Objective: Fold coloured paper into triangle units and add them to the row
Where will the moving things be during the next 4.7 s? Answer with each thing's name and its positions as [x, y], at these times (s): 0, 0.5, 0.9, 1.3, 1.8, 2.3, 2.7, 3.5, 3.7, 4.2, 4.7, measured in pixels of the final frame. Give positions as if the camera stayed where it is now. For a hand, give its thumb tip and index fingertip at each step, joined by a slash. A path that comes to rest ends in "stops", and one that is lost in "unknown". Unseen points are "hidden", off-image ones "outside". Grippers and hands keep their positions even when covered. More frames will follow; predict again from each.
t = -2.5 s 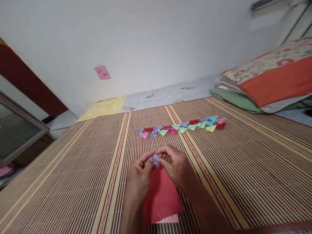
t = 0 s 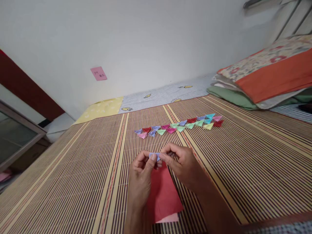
folded lavender-blue paper: [156, 156] [158, 156] [162, 162] [158, 157] [150, 153] [146, 153] [153, 156] [155, 158] [153, 155] [155, 161] [168, 162]
left hand: [155, 154]/[158, 161] [156, 155]/[155, 161] [158, 157]/[159, 166] [154, 154]/[154, 162] [148, 152]/[148, 157] [143, 153]/[143, 156] [151, 153]/[150, 155] [154, 152]/[157, 154] [158, 154]/[157, 150] [165, 157]/[165, 160] [165, 157]/[171, 166]
right hand: [160, 155]/[162, 161] [160, 153]/[161, 160] [165, 150]/[171, 162] [156, 157]/[161, 165] [152, 162]/[157, 169] [149, 163]/[154, 172] [159, 156]/[158, 159] [162, 154]/[151, 156] [159, 154]/[153, 154] [158, 155]/[156, 159] [162, 151]/[165, 156]

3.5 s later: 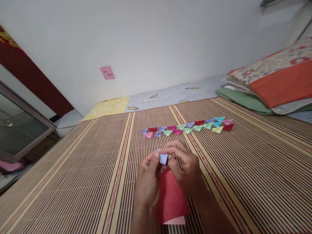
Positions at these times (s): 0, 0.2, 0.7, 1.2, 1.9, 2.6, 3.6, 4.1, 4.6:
folded lavender-blue paper: [163, 158] [161, 155] [163, 161] [176, 163] [164, 157] [161, 159] outside hidden hidden
left hand: [163, 152]/[166, 154] [166, 155]/[166, 150] [173, 158]/[173, 161] [174, 157]/[179, 167] [168, 155]/[166, 166] [160, 153]/[157, 161] unknown
right hand: [171, 155]/[160, 155] [167, 154]/[162, 154] [166, 155]/[164, 159] [170, 152]/[173, 157] [169, 153]/[171, 160] [159, 162]/[167, 167] unknown

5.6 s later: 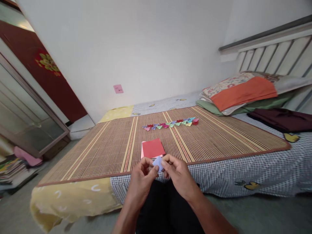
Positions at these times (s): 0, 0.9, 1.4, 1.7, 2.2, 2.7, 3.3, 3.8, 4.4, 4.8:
folded lavender-blue paper: [158, 163] [157, 165] [154, 161] [152, 161] [149, 161] [146, 160] [147, 161] [150, 162] [155, 163] [155, 165]
left hand: [161, 165]/[155, 168] [155, 169]/[154, 167] [153, 166]/[153, 167] [150, 164]/[150, 163] [149, 162]/[148, 165] [147, 161]/[145, 164] [148, 161]/[147, 166] [151, 160]/[150, 165] [156, 164]/[155, 170] [156, 165]/[154, 170]
right hand: [161, 160]/[161, 166] [160, 173]/[160, 166] [158, 164]/[158, 168] [157, 161]/[157, 164] [153, 162]/[153, 164] [149, 159]/[152, 161] [149, 161]/[154, 161] [151, 161]/[154, 162] [156, 161]/[160, 168] [156, 165]/[160, 169]

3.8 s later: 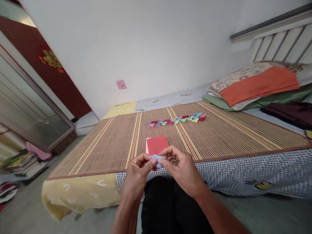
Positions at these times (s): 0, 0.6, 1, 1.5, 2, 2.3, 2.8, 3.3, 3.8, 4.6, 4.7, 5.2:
folded lavender-blue paper: [157, 160] [162, 161] [162, 163] [163, 156] [164, 155] [164, 157] [162, 162] [163, 161] [163, 156] [158, 154] stops
left hand: [158, 158]/[157, 163] [163, 161]/[162, 168] [164, 163]/[161, 168] [162, 158]/[163, 163] [167, 158]/[167, 161] [162, 159]/[160, 148] [162, 161]/[159, 152] [160, 159]/[158, 160] [162, 161]/[159, 156] [157, 159]/[156, 156] [157, 158]/[155, 156] [156, 158]/[154, 157]
right hand: [158, 159]/[161, 159] [164, 158]/[167, 166] [164, 163]/[168, 167] [166, 160]/[171, 167] [169, 157]/[169, 161] [173, 161]/[166, 160] [171, 168]/[162, 165] [171, 162]/[164, 161] [171, 159]/[167, 158] [163, 158]/[163, 162] [162, 157]/[162, 162] [160, 156]/[162, 159]

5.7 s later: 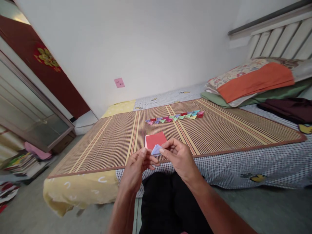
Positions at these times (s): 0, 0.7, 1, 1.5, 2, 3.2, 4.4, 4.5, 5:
folded lavender-blue paper: [156, 151] [157, 154] [157, 155] [160, 159] [157, 158] [165, 163] stops
left hand: [148, 146]/[154, 153] [157, 153]/[156, 163] [160, 155]/[158, 165] [163, 159]/[161, 170] [158, 160]/[157, 168] [166, 160]/[164, 165] [165, 160]/[165, 161] [165, 161]/[165, 162] [169, 161]/[166, 161]
right hand: [159, 148]/[164, 148] [163, 146]/[162, 154] [159, 155]/[162, 161] [162, 160]/[170, 170] [162, 159]/[166, 170] [171, 160]/[173, 170] [178, 152]/[177, 159] [178, 152]/[177, 158] [177, 157]/[175, 160]

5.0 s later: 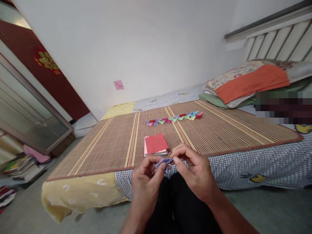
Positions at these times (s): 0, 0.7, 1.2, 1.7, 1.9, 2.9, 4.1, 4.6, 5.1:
folded lavender-blue paper: [165, 162] [163, 162] [160, 161] [157, 162] [159, 165] [162, 167] [164, 172] stops
left hand: [167, 162]/[164, 162] [167, 161]/[164, 161] [163, 162]/[163, 158] [162, 159]/[163, 158] [162, 158]/[165, 161] [160, 162]/[160, 165] [163, 162]/[162, 163] [162, 162]/[161, 164] [159, 162]/[162, 166]
right hand: [175, 158]/[173, 161] [174, 161]/[170, 162] [169, 159]/[168, 167] [165, 159]/[164, 164] [164, 160]/[162, 166] [169, 162]/[167, 168] [165, 161]/[164, 169] [167, 163]/[167, 171] [166, 163]/[166, 172]

